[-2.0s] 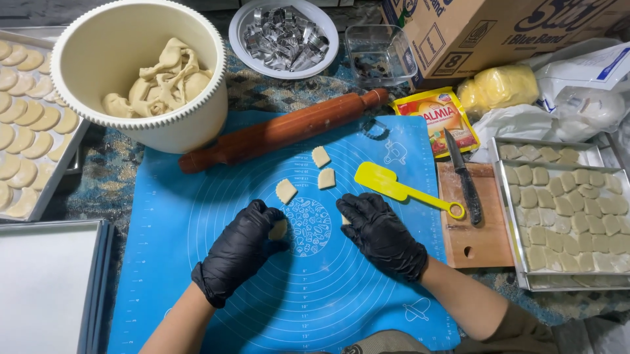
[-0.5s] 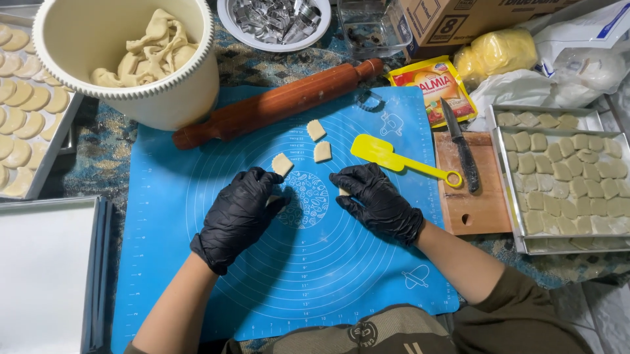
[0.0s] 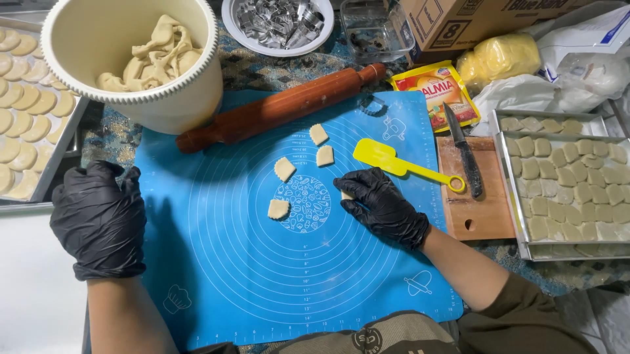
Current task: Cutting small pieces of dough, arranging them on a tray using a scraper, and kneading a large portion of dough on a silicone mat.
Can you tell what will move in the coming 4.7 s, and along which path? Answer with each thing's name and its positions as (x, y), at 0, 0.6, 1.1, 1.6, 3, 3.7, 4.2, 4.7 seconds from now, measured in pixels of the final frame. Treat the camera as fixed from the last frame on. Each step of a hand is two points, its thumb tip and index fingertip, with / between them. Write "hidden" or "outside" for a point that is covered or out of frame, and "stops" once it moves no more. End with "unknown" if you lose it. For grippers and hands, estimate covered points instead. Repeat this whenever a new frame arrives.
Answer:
small cut dough piece: (325, 155) (325, 155) (325, 155) (325, 155) (313, 148) hidden hidden hidden
left hand: (130, 174)/(112, 173) (103, 200)/(88, 201) (204, 189)/(181, 162) (286, 223)/(280, 200) (293, 175)/(291, 166) (297, 157)/(276, 132) (271, 145)/(270, 143) (168, 84)/(149, 33)
right hand: (344, 204)/(335, 181) (384, 171)/(400, 160) (350, 202)/(340, 177) (345, 194)/(337, 172) (308, 152)/(305, 140) (298, 151)/(289, 137) (305, 172)/(288, 152) (320, 156)/(306, 141)

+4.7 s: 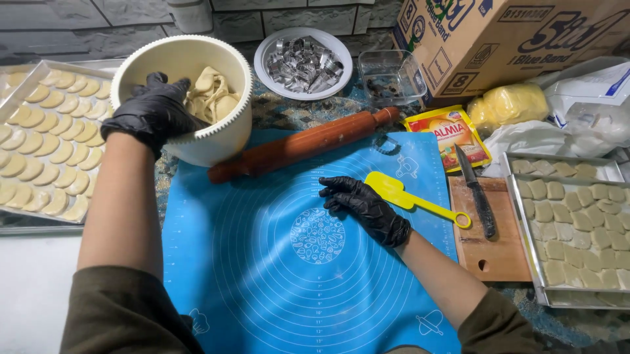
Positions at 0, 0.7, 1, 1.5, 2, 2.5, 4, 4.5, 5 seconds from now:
lump of dough scraps: (207, 95) (216, 100) (205, 84) (165, 66) (156, 58) (304, 125) (345, 180) (349, 182) (337, 180)
left hand: (205, 128)/(193, 85) (220, 124)/(210, 97) (192, 78)/(201, 70) (147, 55)/(134, 35) (130, 52)/(119, 35) (308, 141)/(294, 93) (352, 192)/(341, 176) (351, 190)/(340, 167) (338, 184)/(328, 168)
right hand: (336, 194)/(323, 179) (336, 194)/(325, 185) (335, 195)/(322, 186) (333, 195)/(321, 186) (328, 195)/(316, 187) (357, 181)/(338, 155) (342, 180)/(350, 160) (353, 177)/(352, 177) (338, 184)/(339, 163)

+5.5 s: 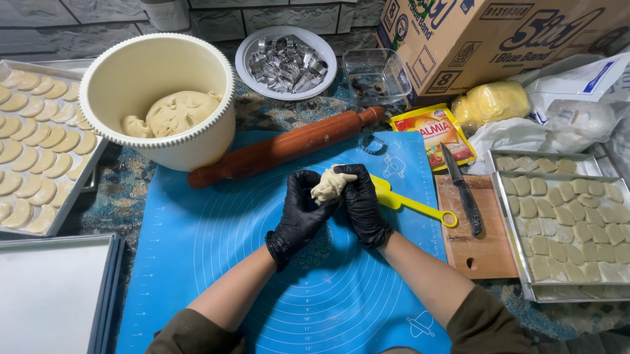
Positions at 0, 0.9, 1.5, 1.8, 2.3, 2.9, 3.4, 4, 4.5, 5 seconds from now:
lump of dough scraps: (332, 185) (317, 179) (331, 184) (326, 181) (328, 188) (326, 183) (314, 206) (328, 177) (320, 172) (328, 179)
left hand: (324, 192)/(323, 173) (316, 185)/(312, 175) (320, 191)/(321, 170) (315, 183)/(318, 165) (319, 187)/(322, 168) (335, 191)/(316, 163) (323, 186)/(318, 203) (329, 178)/(319, 161) (323, 178)/(313, 174) (331, 183)/(318, 182)
right hand: (342, 179)/(341, 163) (320, 202)/(321, 179) (325, 194)/(319, 174) (325, 195)/(320, 173) (330, 191)/(327, 176) (322, 184)/(323, 183) (302, 218)/(309, 202) (339, 179)/(340, 160) (337, 185)/(348, 159) (339, 180)/(342, 159)

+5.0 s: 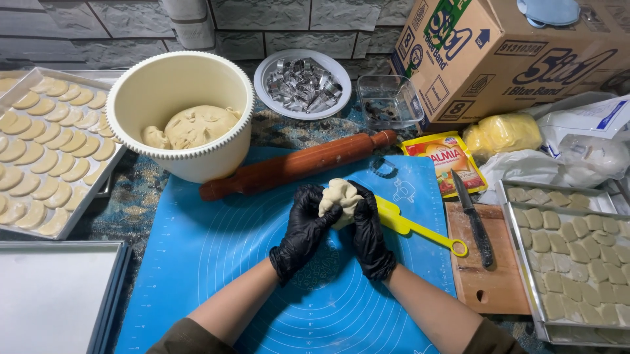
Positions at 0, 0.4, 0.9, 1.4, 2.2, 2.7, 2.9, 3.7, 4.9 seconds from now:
lump of dough scraps: (340, 201) (354, 213) (343, 194) (276, 163) (154, 107) (159, 109) stops
left hand: (341, 205)/(328, 203) (358, 228)/(341, 218) (343, 206)/(324, 199) (200, 133)/(199, 116) (224, 109)/(214, 80) (127, 89)/(72, 78) (136, 122)/(128, 109) (149, 136)/(128, 86) (140, 122)/(120, 94)
right hand: (349, 202)/(353, 181) (365, 196)/(355, 187) (372, 192)/(350, 196) (362, 194)/(349, 202) (359, 195)/(348, 211) (356, 197)/(344, 206) (356, 199)/(342, 206) (320, 210)/(316, 208) (194, 127)/(189, 112)

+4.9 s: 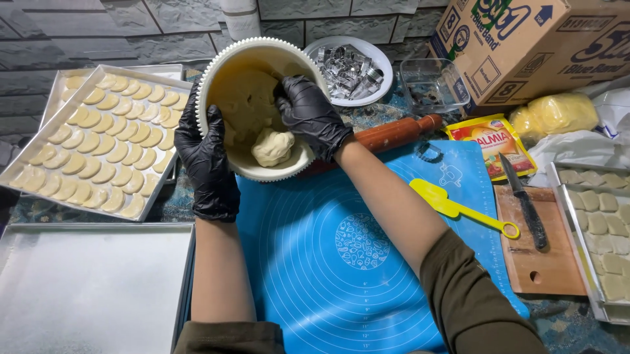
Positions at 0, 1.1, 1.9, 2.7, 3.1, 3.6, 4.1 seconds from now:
lump of dough scraps: (273, 148) (268, 137) (416, 136) (401, 218) (384, 208) (374, 223) (373, 223)
large white mixing bowl: (262, 109) (268, 108) (248, 86) (260, 105) (265, 111) stops
left hand: (220, 109)/(202, 83) (221, 93)/(208, 74) (203, 133)/(198, 118) (226, 122)/(218, 101) (403, 231)/(397, 179) (392, 237)/(388, 201) (394, 234)/(383, 200)
right hand: (257, 114)/(252, 99) (247, 155)/(268, 111) (426, 117)/(418, 121) (406, 218)/(401, 203) (404, 215)/(392, 182) (441, 151)/(442, 138) (458, 130)/(455, 133)

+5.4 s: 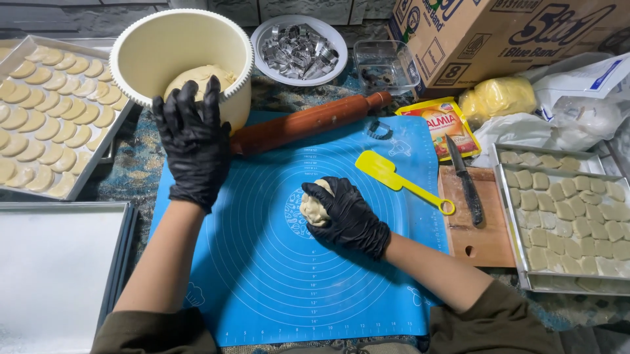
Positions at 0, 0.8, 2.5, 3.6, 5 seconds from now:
lump of dough scraps: (317, 204) (323, 210) (380, 206) (377, 197) (377, 175)
left hand: (229, 129)/(217, 88) (251, 174)/(245, 147) (381, 176)/(378, 196) (361, 173)/(370, 185) (393, 176)/(377, 151)
right hand: (306, 225)/(302, 180) (311, 233)/(318, 190) (411, 193)/(401, 183) (397, 184)/(383, 183) (412, 159)/(399, 158)

